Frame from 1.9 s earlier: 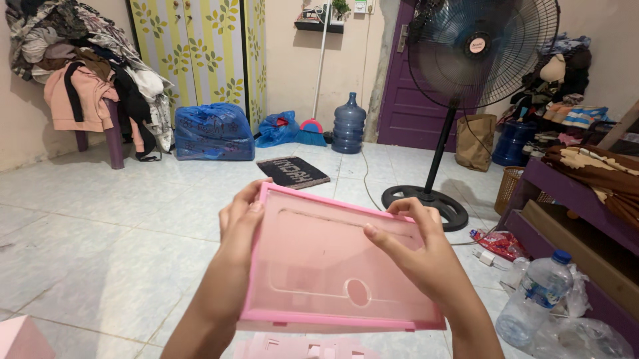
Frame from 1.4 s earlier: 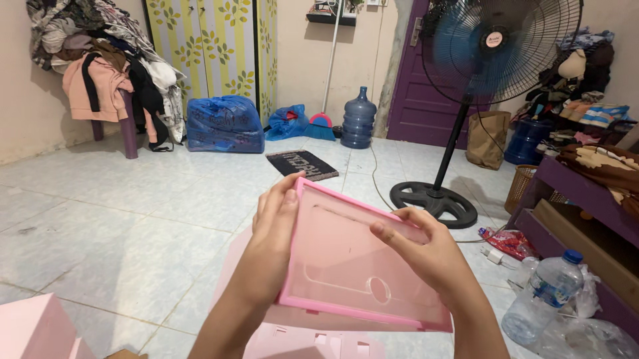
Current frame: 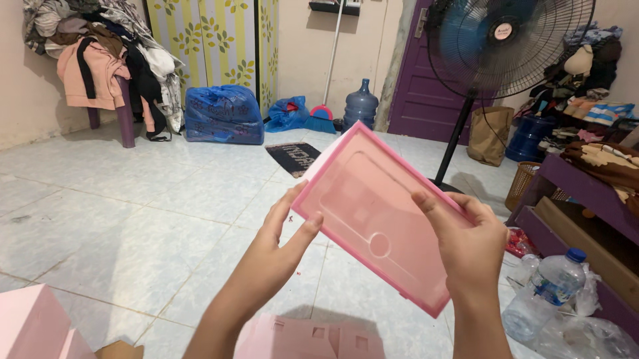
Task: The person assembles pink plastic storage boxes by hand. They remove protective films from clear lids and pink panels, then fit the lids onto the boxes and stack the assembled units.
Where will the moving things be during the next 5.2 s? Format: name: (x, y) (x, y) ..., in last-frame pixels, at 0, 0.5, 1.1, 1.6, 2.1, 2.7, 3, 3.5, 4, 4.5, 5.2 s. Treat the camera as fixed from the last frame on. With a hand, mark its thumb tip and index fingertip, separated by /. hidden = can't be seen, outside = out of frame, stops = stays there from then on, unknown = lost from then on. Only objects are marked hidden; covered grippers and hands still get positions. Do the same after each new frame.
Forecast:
clear lid with pink frame: (384, 214) (298, 231) (316, 238) (365, 237) (369, 243) (383, 301) (385, 308) (378, 275) (382, 271) (352, 183) (354, 191)
pink folding plastic box body: (364, 204) (171, 283) (198, 282) (290, 284) (278, 296) (274, 333) (279, 317) (256, 309) (279, 308) (275, 256) (342, 275)
left hand: (316, 217)/(305, 185) (263, 191)/(242, 185) (286, 192)/(271, 187) (301, 198)/(305, 189) (298, 195)/(307, 188) (323, 218)/(329, 208) (324, 215)/(330, 206) (305, 200)/(312, 194) (288, 196)/(294, 188) (221, 162)/(230, 152) (304, 216)/(273, 168)
right hand: (418, 197)/(432, 201) (315, 229)/(323, 230) (285, 270)/(327, 177) (337, 254)/(359, 175) (342, 258)/(353, 171) (336, 223)/(334, 178) (343, 202)/(341, 203) (396, 186)/(389, 189) (369, 239)/(373, 184) (396, 240)/(393, 210) (411, 212)/(403, 213)

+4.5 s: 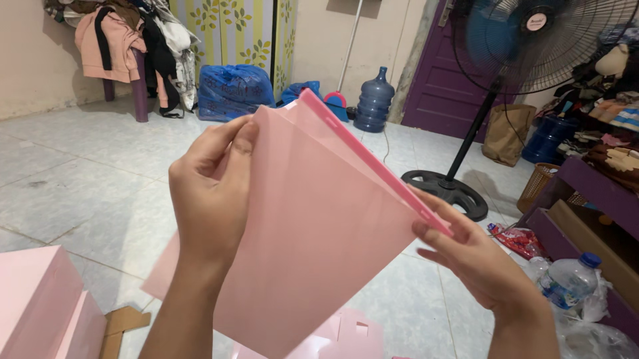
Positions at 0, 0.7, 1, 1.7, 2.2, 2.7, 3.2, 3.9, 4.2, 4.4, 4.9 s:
clear lid with pink frame: (374, 165) (376, 173) (317, 195) (261, 222) (257, 224) (300, 192) (296, 210) (296, 260) (286, 255) (276, 249) (254, 233)
pink folding plastic box body: (295, 229) (357, 256) (295, 268) (339, 286) (339, 282) (334, 285) (381, 278) (376, 283) (371, 264) (359, 258) (337, 227)
left hand: (252, 125)/(260, 117) (325, 192)/(298, 140) (384, 206)/(391, 177) (346, 193)/(351, 176) (339, 191)/(342, 174) (303, 173)/(302, 163) (298, 184)/(287, 193) (318, 198)/(322, 229) (314, 184)/(317, 194) (301, 172)/(305, 190) (293, 142)/(296, 161)
right hand: (418, 224)/(414, 196) (434, 198)/(424, 199) (402, 206)/(387, 187) (368, 209)/(367, 187) (364, 212)/(366, 180) (367, 211)/(361, 218) (419, 207)/(409, 219) (395, 212)/(383, 218) (399, 209)/(385, 217) (395, 214)/(378, 222) (364, 230)/(363, 158)

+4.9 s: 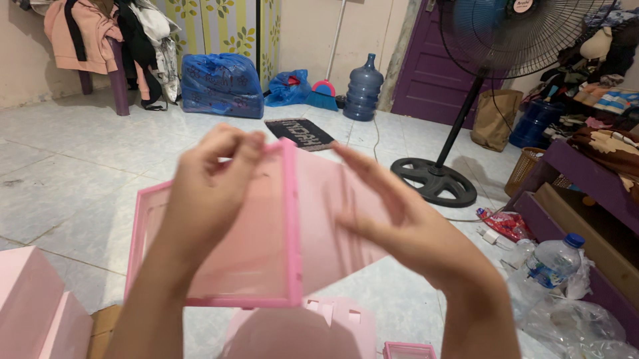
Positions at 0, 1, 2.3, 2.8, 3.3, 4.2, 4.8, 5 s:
clear lid with pink frame: (228, 234) (279, 257) (323, 235) (348, 224) (302, 226) (335, 204) (327, 316) (323, 324)
pink folding plastic box body: (315, 224) (326, 252) (339, 267) (287, 253) (182, 267) (255, 254) outside outside
left hand: (264, 138)/(270, 157) (319, 166)/(315, 184) (299, 200)/(300, 205) (283, 198)/(267, 207) (264, 197)/(247, 195) (285, 154)/(263, 164) (238, 320)/(241, 291) (232, 330)/(236, 306)
right hand: (341, 226)/(340, 151) (361, 194)/(350, 199) (402, 184)/(393, 181) (459, 184)/(442, 175) (244, 320)/(274, 191) (334, 236)/(308, 198) (325, 345)/(293, 320) (324, 356)/(293, 332)

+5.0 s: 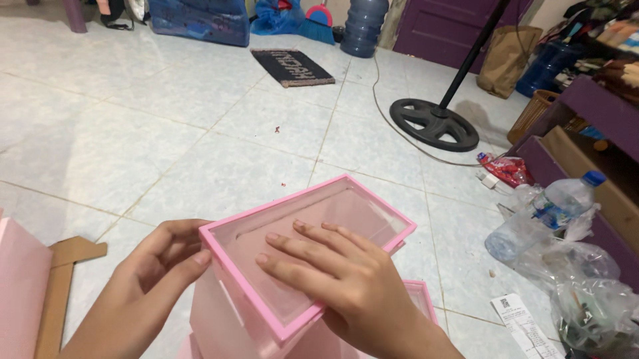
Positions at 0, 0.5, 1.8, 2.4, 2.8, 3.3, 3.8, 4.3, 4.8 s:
clear lid with pink frame: (305, 249) (296, 254) (317, 277) (377, 272) (399, 232) (333, 297) (385, 244) (409, 240) (442, 295)
pink folding plastic box body: (240, 319) (243, 324) (265, 332) (232, 300) (268, 233) (277, 236) (272, 238) (269, 231) (269, 231)
left hand: (202, 257)/(208, 234) (202, 260)/(214, 241) (261, 290)/(271, 271) (179, 231)/(201, 212) (156, 222)/(160, 214) (230, 275)/(225, 240) (236, 281)/(233, 239) (247, 305)/(236, 220) outside/(400, 346)
right hand: (304, 285)/(267, 255) (307, 324)/(274, 252) (300, 282)/(303, 262) (428, 218)/(424, 194) (457, 231)/(473, 202) (360, 301)/(358, 284) (397, 273)/(388, 251) (420, 255)/(419, 248) (459, 301)/(449, 293)

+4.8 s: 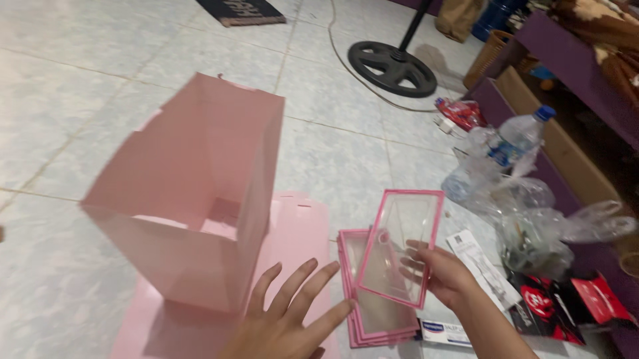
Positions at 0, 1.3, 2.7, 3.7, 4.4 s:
clear lid with pink frame: (401, 246) (377, 276) (399, 254) hidden hidden
pink folding plastic box body: (195, 194) (195, 194) (195, 194) outside outside
left hand: (327, 344)/(350, 299) (362, 311)/(344, 273) (231, 239)/(221, 171) unknown
right hand: (417, 250)/(408, 243) (385, 254)/(395, 253) (300, 222)/(323, 160) outside outside

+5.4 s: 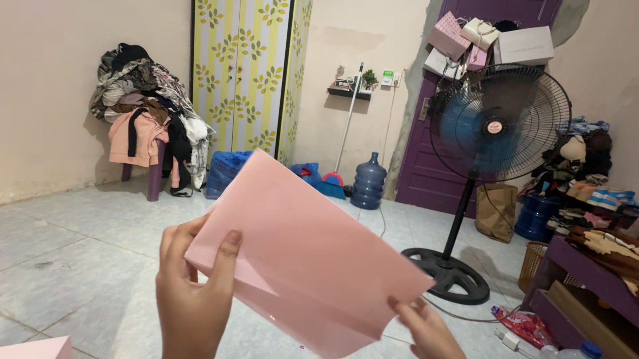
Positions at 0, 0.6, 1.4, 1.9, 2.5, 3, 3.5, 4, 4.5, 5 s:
pink folding plastic box body: (305, 254) (311, 275) (323, 233) (341, 235) (336, 242) (338, 246) (332, 235) (373, 299) (381, 306) (355, 291)
left hand: (235, 235)/(220, 220) (352, 327)/(359, 304) (343, 296)/(306, 239) (347, 306)/(333, 259) (342, 301)/(318, 276) (317, 287)/(309, 269) (313, 300)/(306, 241) (324, 308)/(332, 295) (339, 351)/(344, 293) (362, 318)/(319, 252)
right hand: (401, 299)/(408, 295) (394, 283)/(389, 285) (374, 283)/(379, 261) (364, 291)/(383, 280) (360, 281)/(377, 267) (372, 280)/(384, 264) (369, 280)/(382, 259) (397, 285)/(452, 264) (402, 289)/(436, 262) (376, 286)/(403, 229)

